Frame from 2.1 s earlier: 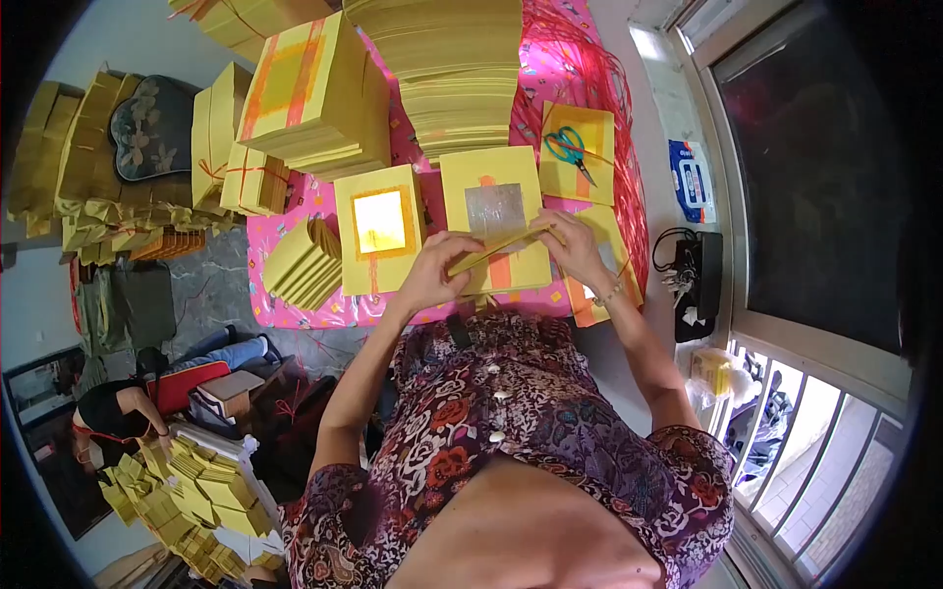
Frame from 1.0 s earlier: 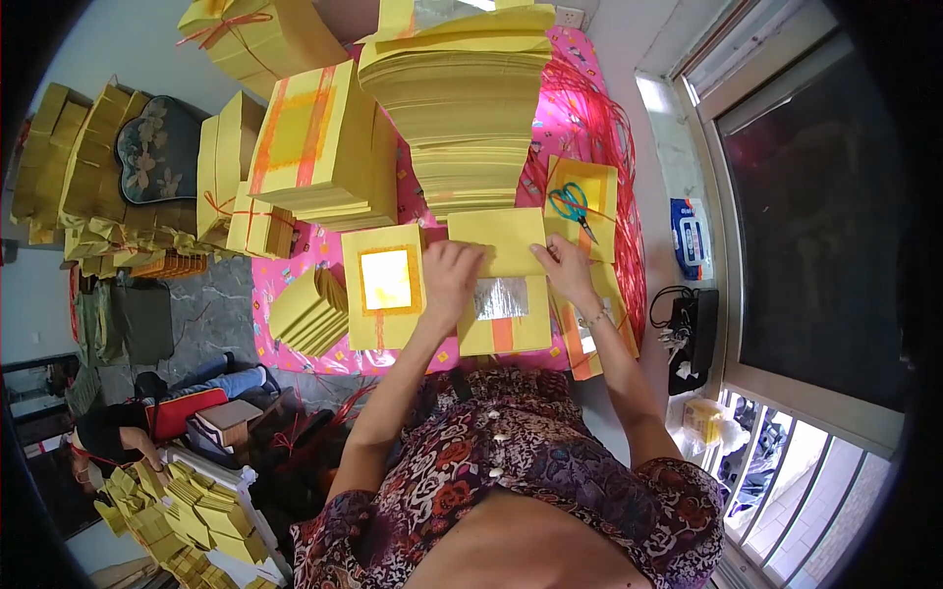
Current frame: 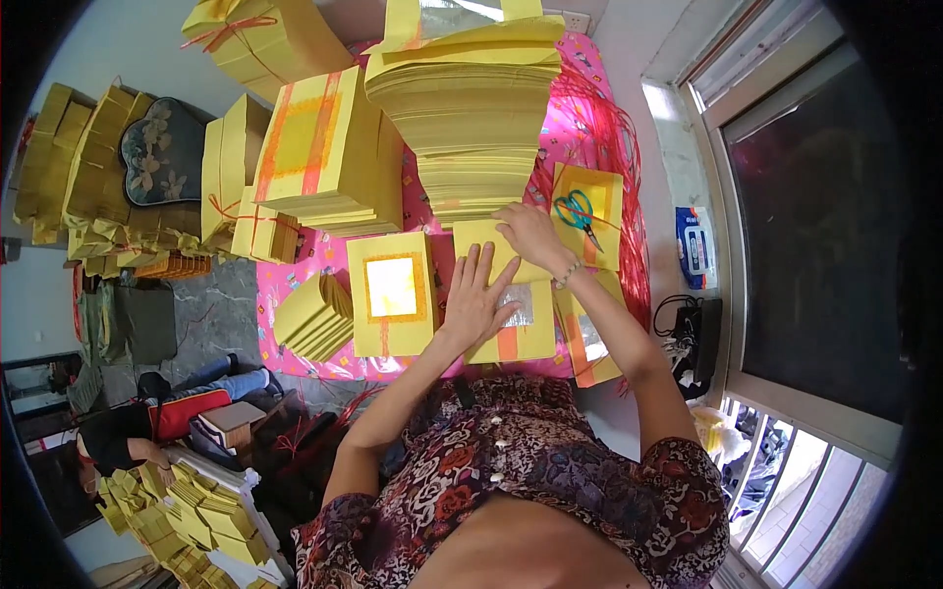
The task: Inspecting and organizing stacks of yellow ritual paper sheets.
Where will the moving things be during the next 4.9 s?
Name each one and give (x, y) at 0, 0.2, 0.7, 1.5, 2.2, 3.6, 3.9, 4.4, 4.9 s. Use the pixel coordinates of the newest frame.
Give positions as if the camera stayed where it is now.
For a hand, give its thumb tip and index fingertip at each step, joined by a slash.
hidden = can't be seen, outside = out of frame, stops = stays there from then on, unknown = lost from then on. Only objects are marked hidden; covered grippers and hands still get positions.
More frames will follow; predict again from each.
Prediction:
yellow ritual paper with silver foil: (497, 250) (497, 251) (495, 251) (496, 254) (499, 254) (575, 291) (574, 294) (583, 304) (583, 304)
right hand: (500, 227)/(497, 214) (498, 227)/(495, 216) (498, 228)/(494, 217) (514, 262)/(519, 255) (512, 274)/(522, 272) (598, 302)/(603, 289) (602, 296)/(616, 283) (525, 354)/(526, 339) (524, 349)/(527, 340)

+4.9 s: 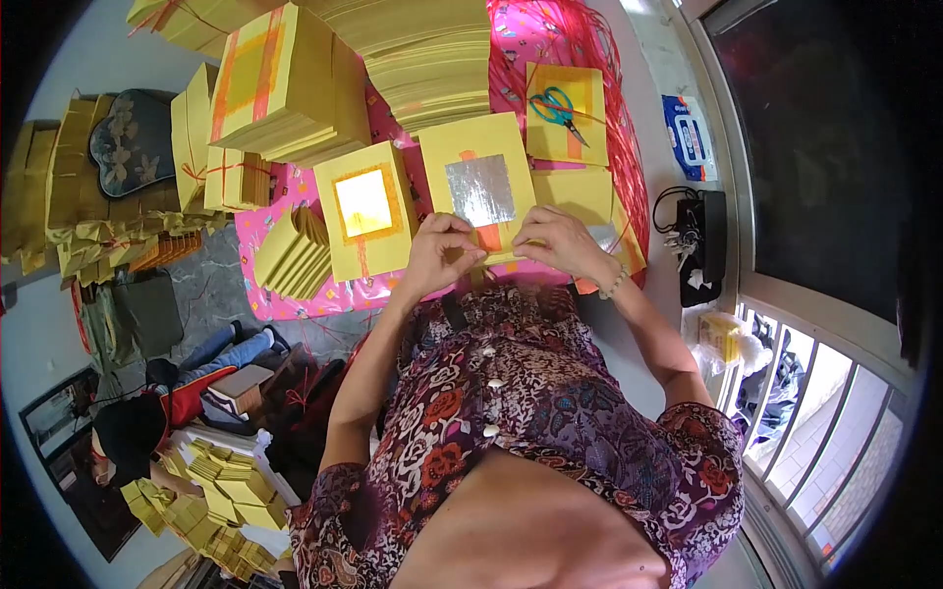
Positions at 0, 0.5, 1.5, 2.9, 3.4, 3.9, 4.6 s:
yellow ritual paper with silver foil: (479, 191) (478, 190) (463, 142) (465, 143) (470, 141) stops
left hand: (478, 256)/(475, 250) (478, 256)/(477, 245) (507, 221)/(490, 167) (511, 227)/(493, 172) (512, 230)/(491, 172) (497, 234)/(476, 174) (451, 174)/(466, 146)
right hand: (521, 255)/(524, 244) (520, 249)/(524, 242) (489, 118)/(495, 114) (471, 130)/(465, 121) (502, 179)/(509, 175) (500, 182)/(509, 176) (492, 163)/(503, 125)

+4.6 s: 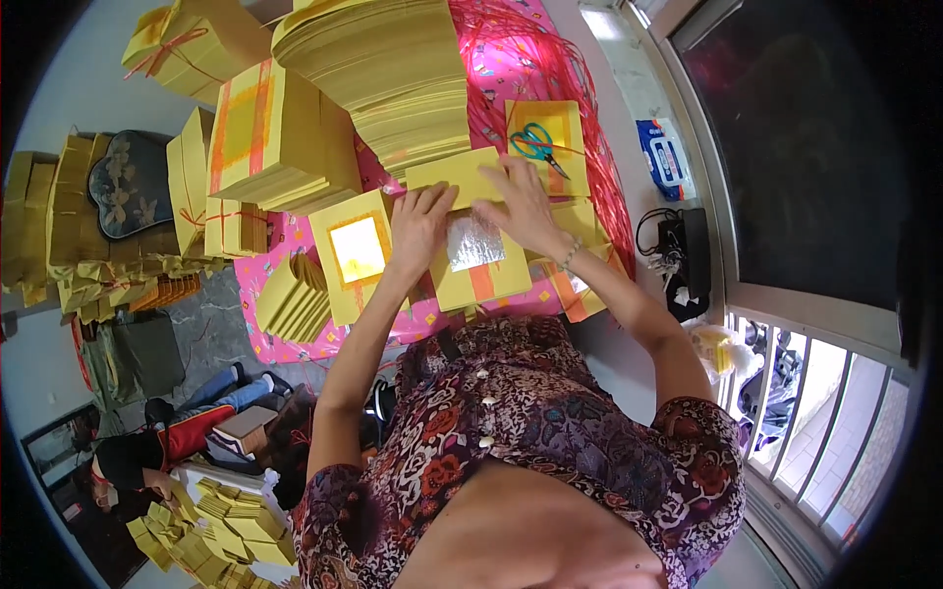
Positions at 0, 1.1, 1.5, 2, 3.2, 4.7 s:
yellow ritual paper with silver foil: (457, 181) (594, 252) (556, 230) stops
left hand: (442, 215)/(455, 188) (563, 298)/(560, 254) (550, 297)/(542, 257) (539, 306)/(538, 262) (559, 313)/(564, 292) (468, 287)/(463, 283)
right hand: (480, 202)/(488, 166) (619, 265)/(612, 243) (577, 241)/(577, 230) (572, 238)/(574, 227) (569, 227)/(572, 219) (507, 278)/(516, 272)

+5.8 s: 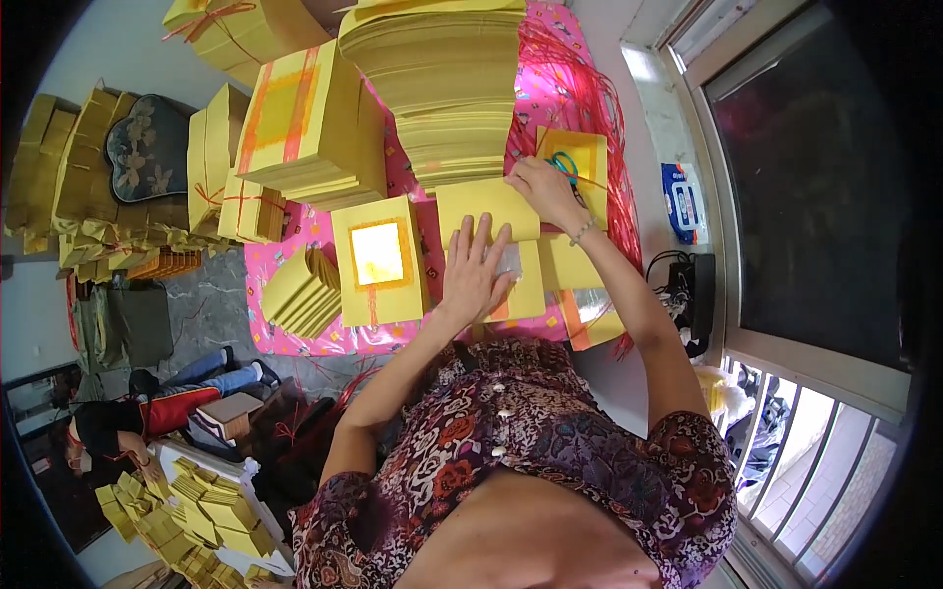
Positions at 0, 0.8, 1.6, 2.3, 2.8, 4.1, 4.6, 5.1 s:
yellow ritual paper with silver foil: (489, 212) (486, 215) (487, 216) (484, 212) (488, 213) (487, 206) (568, 220) (566, 258)
left hand: (510, 275)/(506, 226) (512, 271)/(504, 224) (513, 271)/(504, 225) (517, 282)/(501, 228) (508, 287)/(494, 227) (470, 236)/(485, 206) (486, 266)/(500, 233) (478, 293)/(488, 267)
right hand: (506, 181)/(517, 181) (477, 190)/(473, 181) (472, 193)/(470, 186) (496, 209)/(501, 204) (508, 240)/(516, 235) (519, 204)/(544, 188) (601, 236)/(603, 221) (589, 272)/(597, 262)

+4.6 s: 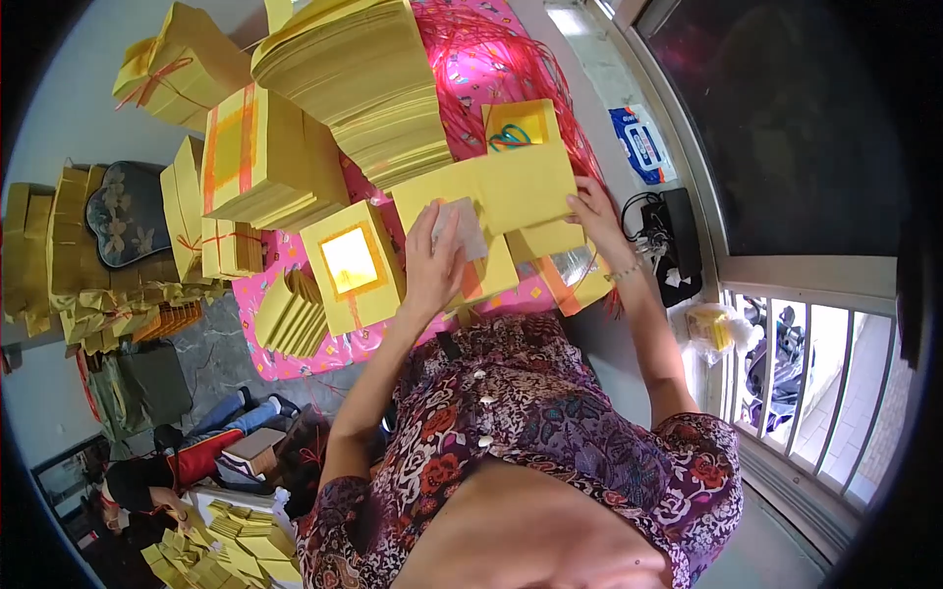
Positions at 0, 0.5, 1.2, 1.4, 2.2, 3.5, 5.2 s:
yellow ritual paper with silver foil: (528, 187) (542, 228) stops
yellow ritual paper with silver foil: (461, 231) (461, 231) (461, 231) (461, 231) (443, 235) (424, 206) (431, 200)
left hand: (456, 250)/(457, 214) (456, 279)/(460, 252) (466, 305)/(460, 277) (464, 305)/(461, 278) (460, 297)/(457, 289) (466, 272)/(456, 238) (481, 255)/(459, 209)
right hand: (568, 197)/(567, 182) (570, 238)/(576, 225) (522, 257)/(526, 239) (499, 293)/(495, 270) (497, 285)/(500, 280) (470, 198)/(471, 184) (435, 184)/(430, 173)

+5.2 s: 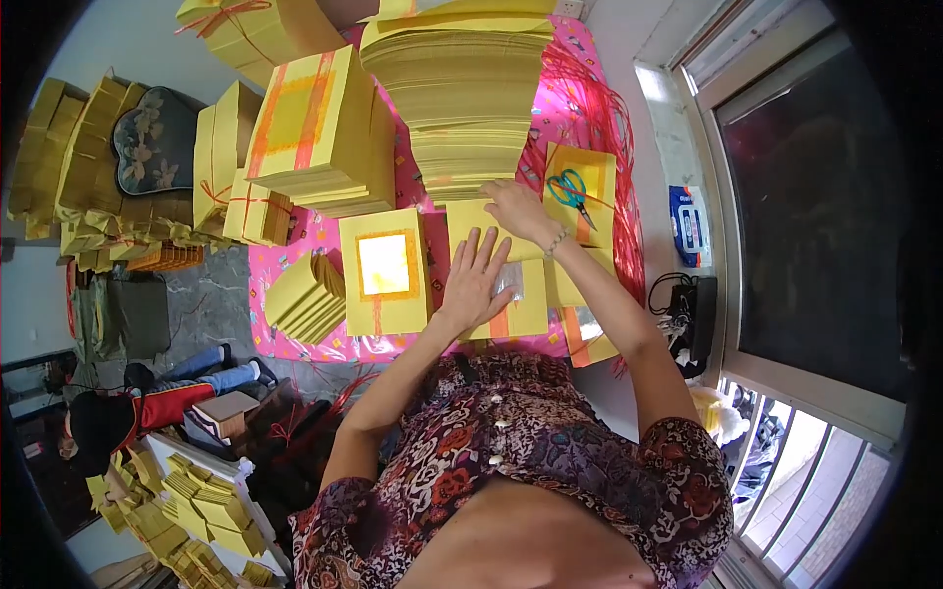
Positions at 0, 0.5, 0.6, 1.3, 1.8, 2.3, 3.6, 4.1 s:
yellow ritual paper with silver foil: (495, 231) (492, 229) (493, 229) (495, 230) (491, 228) (487, 220) (568, 274) (574, 275)
right hand: (488, 208)/(484, 196) (507, 229)/(514, 224) (514, 250)/(521, 248) (512, 257)/(521, 254) (505, 260)/(516, 244) (500, 262)/(506, 232) (595, 287)/(608, 274) (580, 288)/(590, 275)

